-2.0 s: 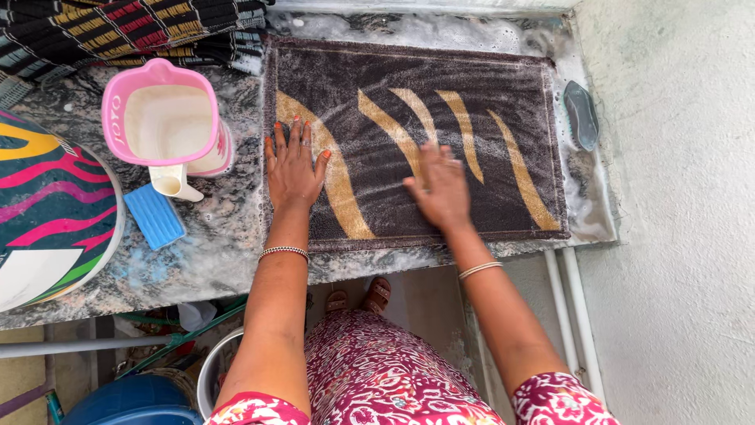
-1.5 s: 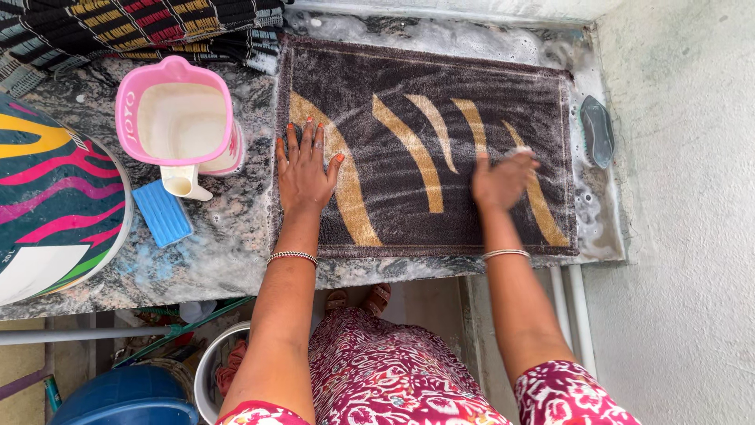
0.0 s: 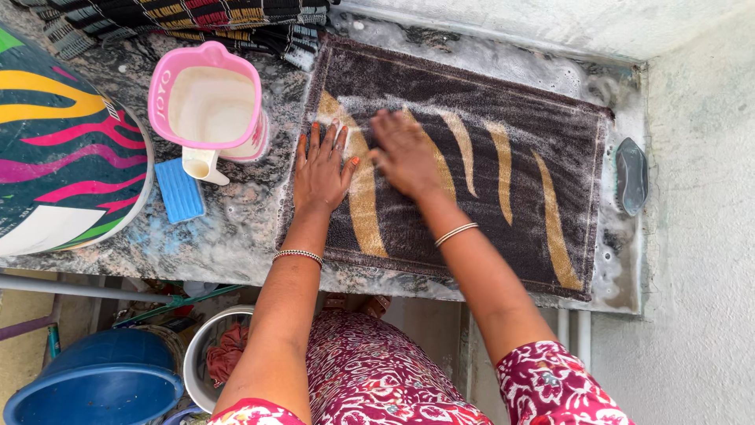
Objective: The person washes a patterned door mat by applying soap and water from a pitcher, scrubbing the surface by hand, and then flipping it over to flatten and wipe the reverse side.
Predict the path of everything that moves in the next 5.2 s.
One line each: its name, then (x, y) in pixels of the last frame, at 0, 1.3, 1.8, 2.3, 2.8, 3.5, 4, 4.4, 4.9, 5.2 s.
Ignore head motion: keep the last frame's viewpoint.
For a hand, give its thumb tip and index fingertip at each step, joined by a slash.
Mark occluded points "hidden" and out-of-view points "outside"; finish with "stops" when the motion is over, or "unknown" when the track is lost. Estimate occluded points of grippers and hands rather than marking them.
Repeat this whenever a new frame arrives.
pink and white plastic pitcher: (211, 105) (211, 105) (211, 105) (211, 105) (211, 105) (291, 144) (268, 87) (218, 85) stops
left hand: (356, 158)/(345, 127) (355, 155)/(346, 123) (357, 155)/(348, 122) (354, 157)/(345, 125) (269, 153)/(249, 151) (330, 160)/(305, 152) (217, 106)/(229, 101) (304, 169)/(292, 164) (350, 153)/(336, 117) (346, 150)/(332, 118)
right hand: (372, 156)/(377, 122) (525, 108)/(541, 83) (467, 96)/(505, 84) (380, 149)/(387, 116) (394, 173)/(404, 144) (392, 177)/(402, 148) (391, 176)/(403, 144) (388, 176)/(401, 145) (522, 208)/(551, 194) (447, 170)/(483, 153)

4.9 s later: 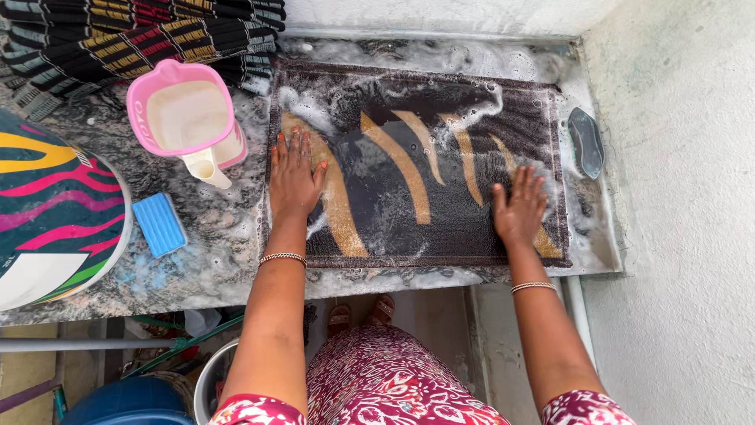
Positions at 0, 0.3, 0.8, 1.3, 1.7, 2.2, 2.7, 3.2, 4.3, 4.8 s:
right hand: (498, 186)/(523, 168) (419, 161)/(450, 140) (330, 144)/(331, 112) (496, 146)/(525, 135) (311, 151)/(315, 122) (413, 87)/(439, 66) (413, 114)/(449, 97) (287, 81)/(298, 53) (317, 153)/(331, 114) (465, 177)/(493, 152)

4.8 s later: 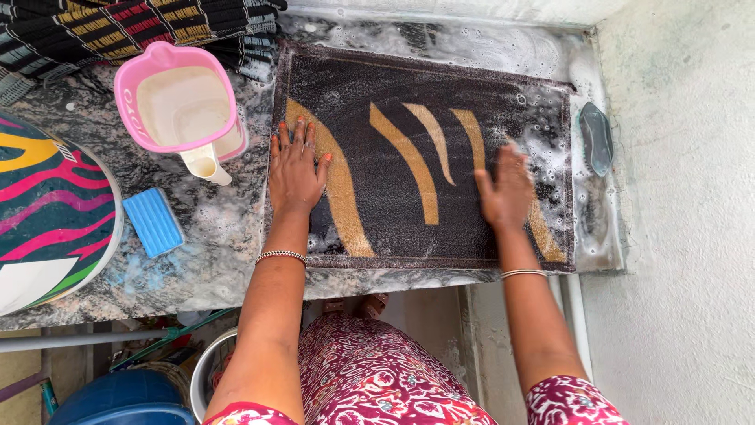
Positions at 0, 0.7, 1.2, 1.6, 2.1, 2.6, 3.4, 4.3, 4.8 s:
left hand: (327, 154)/(309, 123) (329, 147)/(313, 121) (327, 152)/(313, 119) (328, 151)/(315, 122) (330, 152)/(311, 121) (326, 150)/(310, 117) (325, 148)/(310, 119) (319, 144)/(306, 117) (314, 136)/(295, 106)
right hand: (478, 170)/(507, 145) (318, 185)/(337, 141) (516, 138)/(544, 125) (439, 113)/(476, 101) (336, 147)/(335, 109) (532, 106)/(562, 96) (400, 101)/(407, 68) (532, 207)/(563, 203) (392, 180)/(429, 160)

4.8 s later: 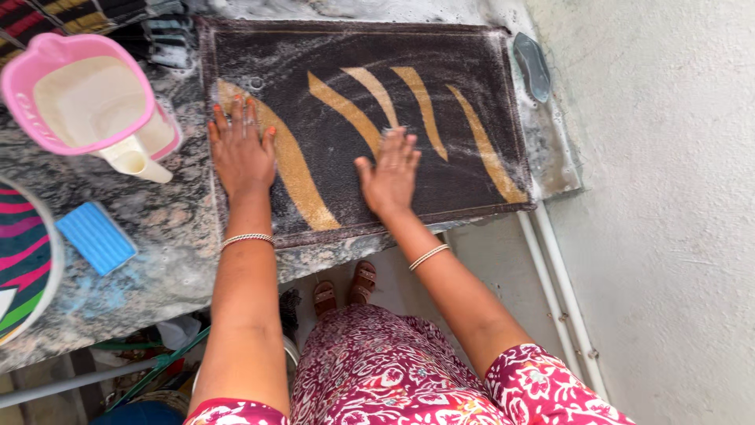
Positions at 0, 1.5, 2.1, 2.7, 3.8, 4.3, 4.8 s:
brown door mat with tan stripes and white backing: (368, 128) (368, 128) (368, 128) (368, 128) (368, 128) (368, 128) (406, 152)
left hand: (272, 125)/(247, 99) (295, 130)/(266, 106) (284, 77)/(264, 49) (327, 54)/(313, 23) (277, 190)/(249, 165) (279, 222)/(217, 206) (257, 202)/(255, 216)
right hand: (360, 158)/(394, 133) (345, 172)/(365, 141) (341, 173)/(361, 143) (341, 173)/(361, 141) (341, 183)/(359, 146) (514, 199)/(550, 188) (568, 140)/(564, 138)

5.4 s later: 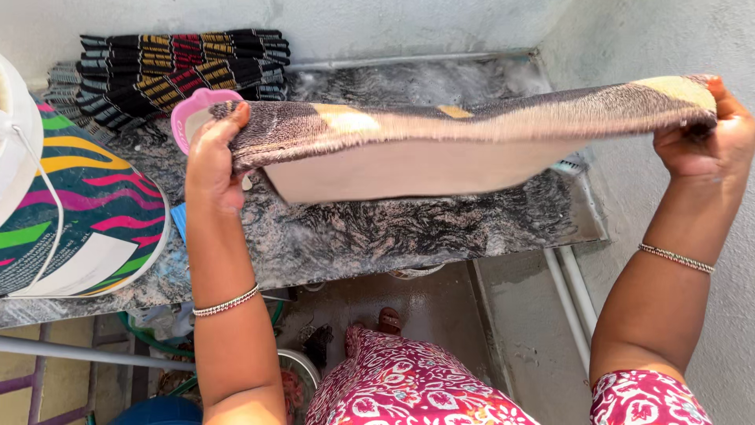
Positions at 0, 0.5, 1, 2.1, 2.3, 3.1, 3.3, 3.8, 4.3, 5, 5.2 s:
brown door mat with tan stripes and white backing: (448, 139) (418, 182) (404, 156) (386, 126) stops
blue ridged soap bar: (179, 221) (179, 221) (179, 221) (182, 205) (192, 195) (165, 263) (101, 281) (75, 289) stops
left hand: (240, 108)/(246, 109) (281, 130)/(285, 137) (323, 176)/(310, 155) (199, 241)/(195, 238) (193, 247)/(187, 244) (146, 270)/(167, 272) (91, 282)/(96, 293) (137, 273)/(114, 275) (328, 143)/(308, 128) (332, 150)/(320, 134) (308, 147)/(293, 134)
right hand: (716, 79)/(704, 85) (580, 111)/(568, 111) (419, 157)/(428, 132) (175, 216)/(160, 177) (195, 220)/(173, 185) (178, 250)/(191, 259) (172, 237)/(186, 246) (245, 178)/(227, 186) (337, 165)/(334, 158) (339, 150)/(358, 125) (313, 195)/(311, 168)

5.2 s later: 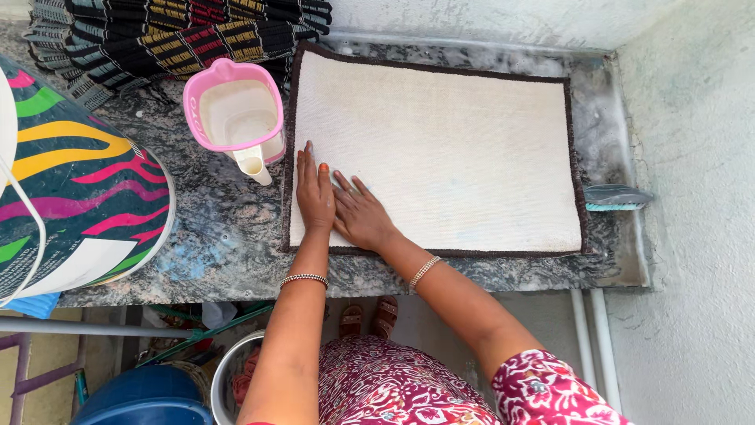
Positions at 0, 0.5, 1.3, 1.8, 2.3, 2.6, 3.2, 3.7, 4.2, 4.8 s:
left hand: (331, 166)/(312, 144) (350, 184)/(332, 156) (342, 173)/(321, 144) (342, 173)/(322, 146) (342, 172)/(320, 144) (335, 168)/(321, 144) (342, 178)/(323, 149) (342, 177)/(323, 147) (343, 177)/(323, 147) (357, 177)/(325, 153)
right hand: (329, 218)/(329, 184) (509, 161)/(545, 157) (493, 119)/(523, 100) (339, 108)/(367, 80) (516, 105)/(546, 96) (394, 145)/(425, 121) (491, 212)/(512, 192) (409, 236)/(423, 206) (415, 208)/(434, 179) (429, 194)/(452, 166)

